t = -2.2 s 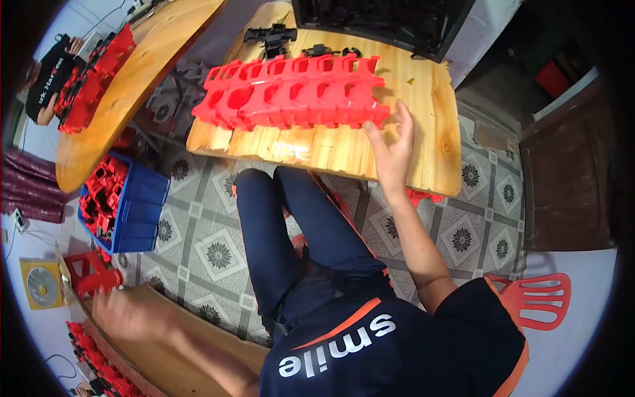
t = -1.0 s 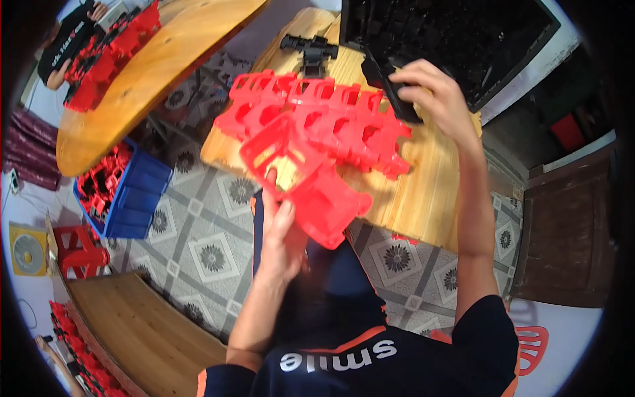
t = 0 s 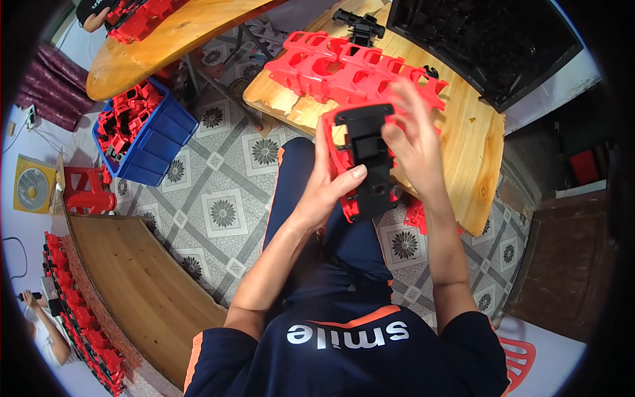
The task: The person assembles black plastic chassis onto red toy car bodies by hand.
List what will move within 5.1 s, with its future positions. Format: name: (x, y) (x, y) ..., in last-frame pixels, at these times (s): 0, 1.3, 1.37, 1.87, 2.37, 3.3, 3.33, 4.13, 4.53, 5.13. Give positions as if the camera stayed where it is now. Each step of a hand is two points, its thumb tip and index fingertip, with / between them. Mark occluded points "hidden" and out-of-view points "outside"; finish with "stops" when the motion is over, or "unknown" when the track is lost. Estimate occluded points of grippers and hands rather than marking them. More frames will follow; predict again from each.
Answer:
red toy car body: (421, 94) (421, 94) (421, 94) (449, 112) (344, 132) (353, 171) (351, 178) (317, 178) (313, 186) (260, 174)
black plastic chassis: (368, 161) (120, 376) hidden hidden hidden hidden hidden hidden hidden hidden
black plastic chassis: (361, 38) (361, 38) (361, 38) (361, 38) (361, 38) (386, 164) (384, 168) (359, 153) (338, 162) (298, 127)
left hand: (364, 165)/(323, 116) (107, 367)/(121, 393) (93, 333)/(86, 357) (409, 125)/(408, 91) (313, 134)/(325, 106) (329, 158)/(348, 141) (328, 162)/(345, 144) (302, 179)/(300, 143) (311, 187)/(289, 144) (254, 178)/(204, 155)
right hand: (375, 119)/(389, 95) (337, 176)/(339, 151) (368, 144)/(384, 122) (447, 135)/(453, 136) (390, 19)/(390, 16) (409, 145)/(400, 142) (419, 138)/(411, 134) (354, 175)/(379, 173) (336, 190)/(354, 185) (300, 188)/(290, 140)

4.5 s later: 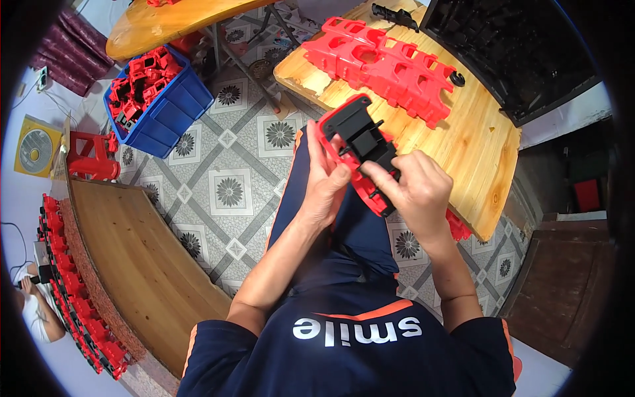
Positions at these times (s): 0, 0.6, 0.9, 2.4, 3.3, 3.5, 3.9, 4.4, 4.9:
red toy car body: (352, 162) (293, 148) (93, 299) hidden hidden hidden hidden hidden hidden
red toy car body: (431, 90) (431, 90) (431, 90) (431, 90) (506, 131) (458, 77) (352, 117) (348, 146) (364, 155)
red toy car body: (408, 77) (408, 77) (408, 77) (408, 77) (454, 94) (452, 96) (448, 101) stops
red toy car body: (386, 66) (386, 66) (386, 66) (386, 66) (432, 78) (432, 81) (431, 86) stops
black plastic chassis: (367, 147) (332, 107) (97, 275) hidden hidden hidden hidden hidden hidden
black plastic chassis: (395, 16) (395, 16) (395, 16) (395, 16) (395, 16) (395, 16) (397, 19) (509, 144) (484, 156)
left hand: (351, 162)/(326, 119) (298, 142)/(239, 115) (104, 295)/(90, 301) (133, 186)/(110, 152) (456, 124)/(461, 83) (476, 102)/(421, 54) (346, 112)/(325, 94) (345, 144)/(323, 114) (365, 156)/(337, 120)
right hand: (374, 169)/(394, 166) (338, 162)/(332, 113) (260, 209)/(234, 152) (438, 130)/(459, 124) (502, 159)/(505, 154) (467, 137)/(462, 129) (406, 17)/(399, 0) (522, 154)/(512, 147) (486, 146)/(483, 133)

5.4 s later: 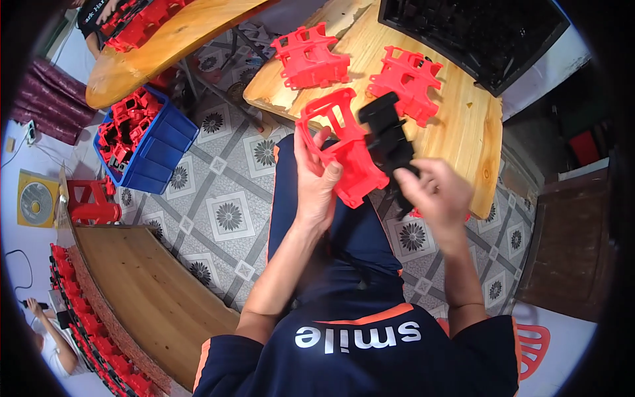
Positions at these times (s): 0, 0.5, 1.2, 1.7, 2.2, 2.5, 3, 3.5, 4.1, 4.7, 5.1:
red toy car body: (340, 147) (319, 158) (271, 186) outside hidden hidden hidden hidden hidden hidden hidden
red toy car body: (416, 87) (416, 87) (416, 87) (416, 87) (416, 87) (416, 87) (428, 93) (411, 120) (396, 61) (397, 83) (388, 80)
black plastic chassis: (391, 147) (348, 144) (303, 157) outside hidden hidden hidden hidden hidden hidden hidden
black plastic chassis: hidden hidden hidden hidden hidden hidden hidden hidden hidden (496, 122) (483, 127)
left hand: (338, 162)/(302, 123) (343, 176)/(296, 127) (300, 173)/(243, 150) outside (130, 395)/outside (350, 142)/(340, 104) (436, 103)/(392, 55) (408, 127)/(360, 90) (403, 59)/(360, 44) (413, 85)/(357, 59) (415, 92)/(353, 53)
right hand: (401, 173)/(414, 166) (353, 176)/(370, 168) (303, 136)/(294, 103) (241, 218)/(220, 200) (296, 213)/(286, 201) (424, 124)/(444, 112) (446, 144)/(445, 136) outside (451, 70)/(449, 50) (496, 124)/(505, 121) (483, 139)/(490, 141)

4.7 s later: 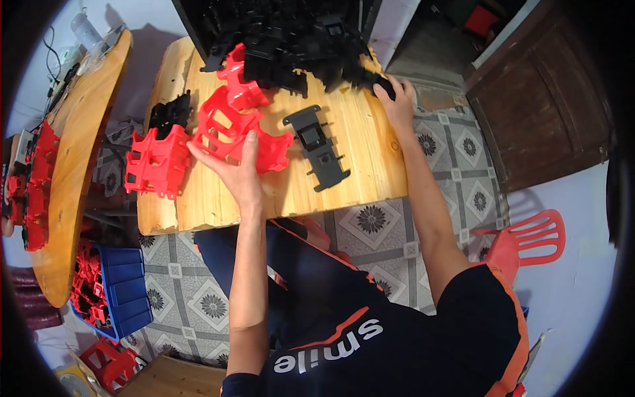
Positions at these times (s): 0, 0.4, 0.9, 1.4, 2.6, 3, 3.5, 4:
red toy car body: (241, 134) (227, 144) (220, 224) (229, 250) (250, 237) (249, 249) (238, 241) (236, 241)
black plastic chassis: (371, 80) (359, 99) (352, 113) (369, 113) (259, 235) (261, 240) (248, 235) (244, 236)
left hand: (251, 132)/(193, 140) (255, 141)/(180, 147) (232, 234)/(166, 235) (234, 264)/(180, 254) (254, 256)/(207, 215) (265, 252)/(211, 212) (242, 261)/(198, 218) (240, 247)/(195, 218)
right hand: (372, 83)/(381, 72) (365, 114)/(376, 106) (354, 115)/(367, 98) (394, 133)/(395, 124) (286, 259)/(280, 242) (267, 256)/(255, 210) (279, 265)/(258, 253) (274, 268)/(256, 259)

